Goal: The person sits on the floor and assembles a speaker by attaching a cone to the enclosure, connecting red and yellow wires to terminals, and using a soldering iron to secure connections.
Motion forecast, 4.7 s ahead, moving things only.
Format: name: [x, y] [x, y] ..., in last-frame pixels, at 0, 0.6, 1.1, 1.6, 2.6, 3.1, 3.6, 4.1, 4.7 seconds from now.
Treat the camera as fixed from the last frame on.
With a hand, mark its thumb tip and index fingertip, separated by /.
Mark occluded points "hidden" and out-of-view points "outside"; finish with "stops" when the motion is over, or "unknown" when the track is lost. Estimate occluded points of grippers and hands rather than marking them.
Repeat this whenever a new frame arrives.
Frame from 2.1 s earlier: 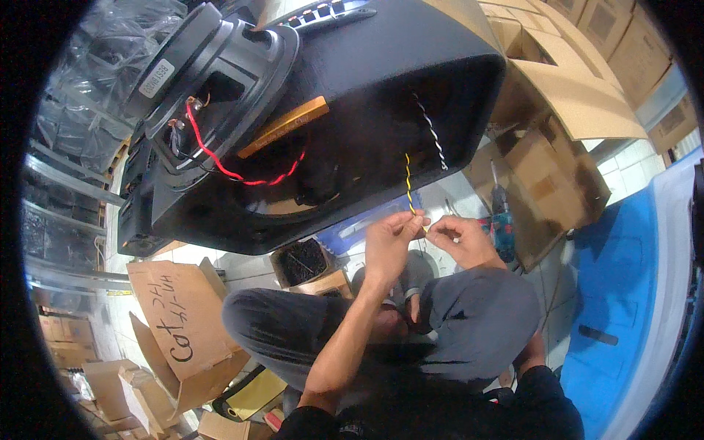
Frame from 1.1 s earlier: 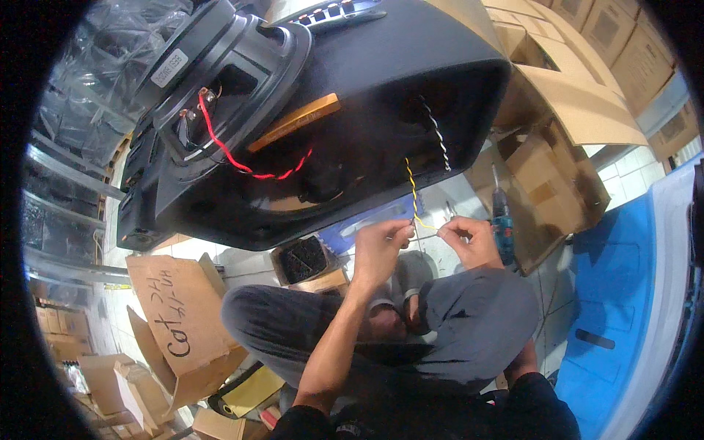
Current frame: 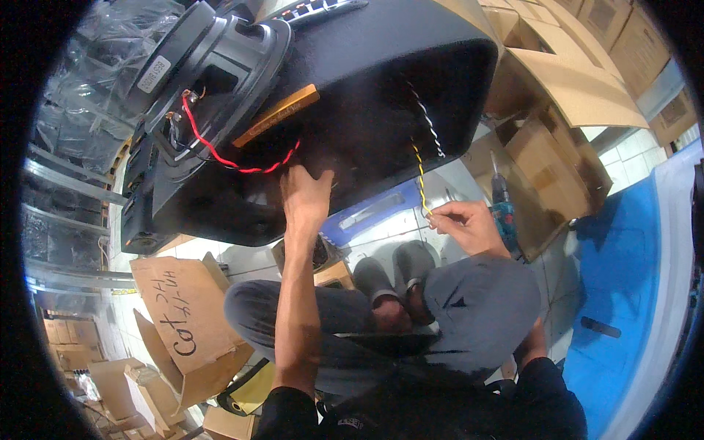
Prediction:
yellow and black twisted wire: [421, 180] [427, 172] [422, 171] [429, 171] [429, 169] [425, 171] [432, 169] [437, 170] [436, 173]
small round black tweeter: [317, 168] [318, 179] [367, 214] [397, 223] [434, 209] [435, 213] [430, 212] stops
left hand: [331, 171]/[307, 176] [335, 178]/[296, 165] [376, 211]/[339, 193] [407, 219]/[383, 217] [442, 209]/[424, 203] [444, 217]/[428, 197] [444, 216]/[431, 200] [441, 213]/[438, 200] [439, 214]/[437, 200]
right hand: [434, 220]/[431, 218] [440, 202]/[439, 195] [427, 221]/[431, 210] [440, 206]/[443, 201] [458, 212]/[461, 207] [461, 213]/[462, 208] [455, 211]/[458, 205] [457, 220]/[455, 208] [458, 218]/[460, 209]

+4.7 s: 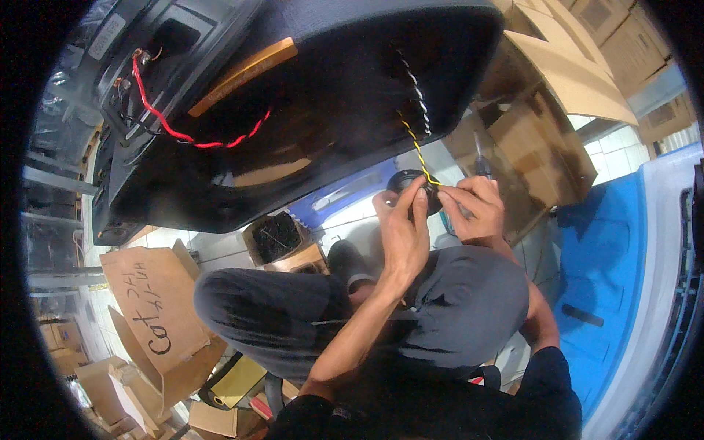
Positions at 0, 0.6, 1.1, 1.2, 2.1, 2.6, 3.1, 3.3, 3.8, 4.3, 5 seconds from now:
yellow and black twisted wire: [419, 152] [419, 151] [417, 153] [417, 150] [418, 150] [421, 148] [420, 149] [417, 151] [407, 154] [394, 160] [404, 159]
small round black tweeter: [411, 191] [410, 191] [407, 192] [407, 192] [407, 191] [409, 190] [408, 192] [409, 195] [403, 199] [387, 208] [415, 203]
left hand: [421, 195]/[419, 181] [423, 198]/[421, 183] [417, 195]/[414, 183] [420, 196]/[417, 183] [421, 199]/[417, 182] [423, 197]/[419, 181] [420, 194]/[417, 183] [417, 194]/[416, 182] [405, 197]/[404, 185] [382, 204]/[373, 189] [416, 191]/[422, 178]
right hand: [442, 200]/[444, 190] [444, 207]/[445, 197] [439, 205]/[442, 199] [436, 206]/[439, 198] [435, 197]/[433, 192] [434, 195]/[434, 185] [435, 200]/[436, 193] [435, 203]/[434, 198] [438, 211]/[441, 196] [419, 208]/[419, 202] [441, 198]/[440, 193]

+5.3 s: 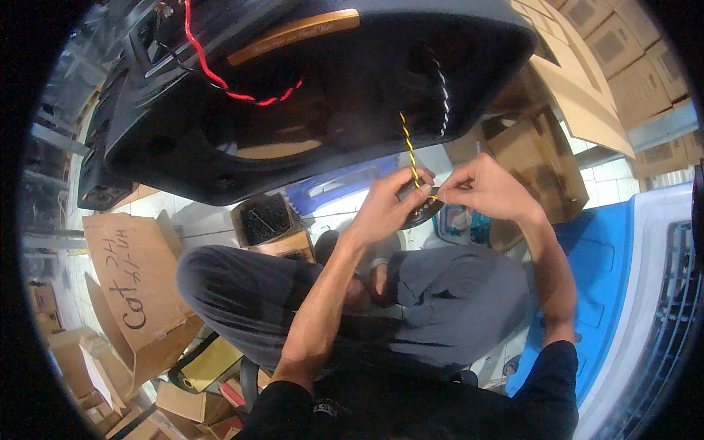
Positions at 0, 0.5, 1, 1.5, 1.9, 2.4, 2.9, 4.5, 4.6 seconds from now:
left hand: [426, 192]/[428, 186] [423, 200]/[423, 187] [419, 204]/[424, 188] [422, 202]/[418, 165] [424, 200]/[411, 163] [423, 196]/[410, 163] [422, 194]/[415, 162] [418, 188]/[421, 192] [418, 188]/[420, 193]
right hand: [446, 198]/[444, 197] [434, 203]/[436, 199] [434, 202]/[436, 203] [435, 194]/[440, 199] [431, 195]/[435, 203] [434, 198]/[437, 195] [435, 197]/[437, 193] [441, 208]/[437, 200] [441, 207]/[438, 200]

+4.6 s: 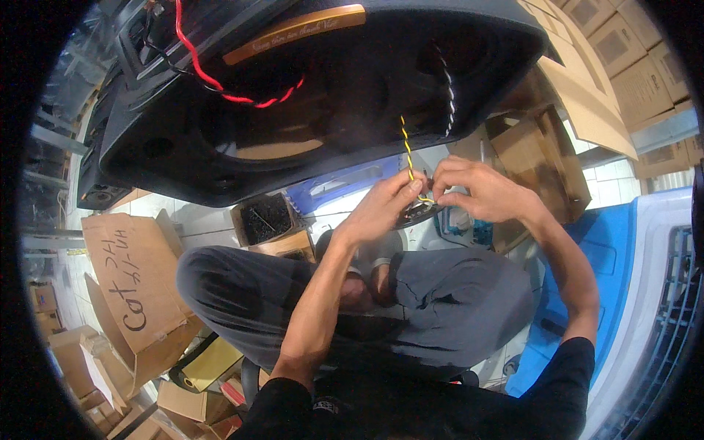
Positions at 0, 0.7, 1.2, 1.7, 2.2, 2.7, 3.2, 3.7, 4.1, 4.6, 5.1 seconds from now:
left hand: [421, 184]/[423, 189] [420, 177]/[427, 184] [421, 177]/[428, 179] [425, 184]/[425, 186] [429, 187]/[429, 191] [429, 189]/[428, 190] [427, 187]/[426, 190] [426, 190]/[426, 191] [426, 198]/[425, 178] [422, 203]/[428, 183] [421, 205]/[423, 167]
right hand: [444, 203]/[441, 196] [453, 199]/[450, 195] [443, 210]/[441, 202] [447, 186]/[447, 188] [447, 210]/[442, 195] [447, 205]/[446, 199] [455, 196]/[446, 207] [447, 204]/[447, 195] [443, 192]/[443, 188] [438, 200]/[441, 199] [435, 198]/[438, 201]

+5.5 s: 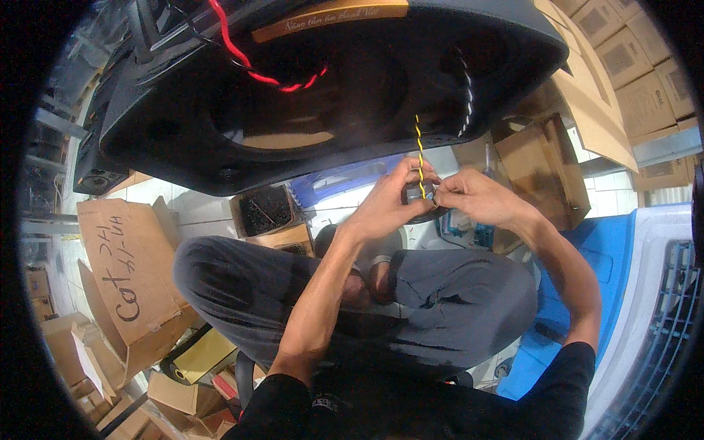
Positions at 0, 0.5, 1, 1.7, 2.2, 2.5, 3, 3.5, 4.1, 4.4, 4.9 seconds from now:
yellow and black twisted wire: [420, 157] [422, 157] [422, 156] [423, 156] [425, 154] [427, 154] [431, 151] [429, 145] [422, 146] stops
small round black tweeter: [420, 197] [421, 196] [421, 195] [421, 195] [422, 195] [424, 195] [423, 183] [424, 170] [416, 167] stops
left hand: [427, 207]/[429, 167] [428, 209]/[431, 172] [430, 202]/[424, 165] [428, 200]/[422, 162] [430, 202]/[420, 159] [429, 202]/[419, 158] [432, 201]/[422, 150] [427, 192]/[427, 141] [422, 191]/[409, 135] [420, 192]/[411, 140] [420, 193]/[415, 142]
right hand: [439, 204]/[444, 215] [435, 200]/[440, 214] [437, 202]/[438, 204] [459, 213]/[444, 203] [442, 201]/[444, 203] [445, 202]/[447, 200] [446, 199]/[449, 194] [441, 192]/[449, 188] [435, 189]/[440, 186] [433, 191]/[438, 186] [438, 195]/[438, 186]

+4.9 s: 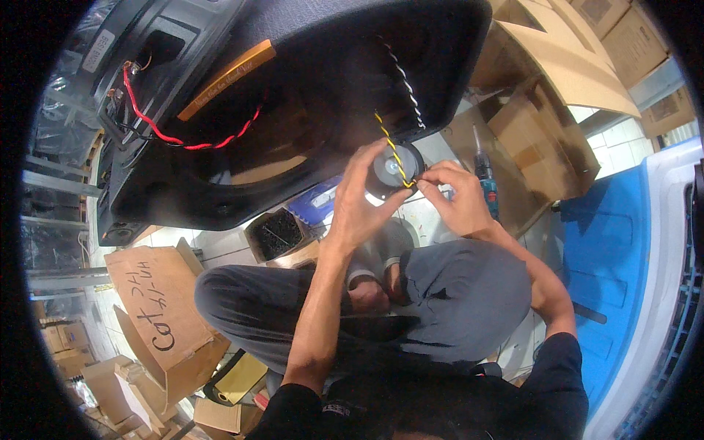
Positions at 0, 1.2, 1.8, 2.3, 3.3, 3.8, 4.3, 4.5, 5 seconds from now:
left hand: [406, 193]/[385, 145] [406, 191]/[384, 140] [403, 187]/[395, 147] [402, 188]/[399, 151] [400, 194]/[393, 150] [397, 189]/[389, 148] [398, 191]/[390, 147] [391, 201]/[377, 152] [174, 293]/[166, 278]
right hand: [424, 190]/[423, 181] [417, 188]/[418, 185] [415, 187]/[419, 181] [415, 191]/[417, 179] [410, 195]/[418, 182] [412, 187]/[418, 181] [416, 189]/[422, 181] [436, 191]/[440, 183] [439, 243]/[438, 243]

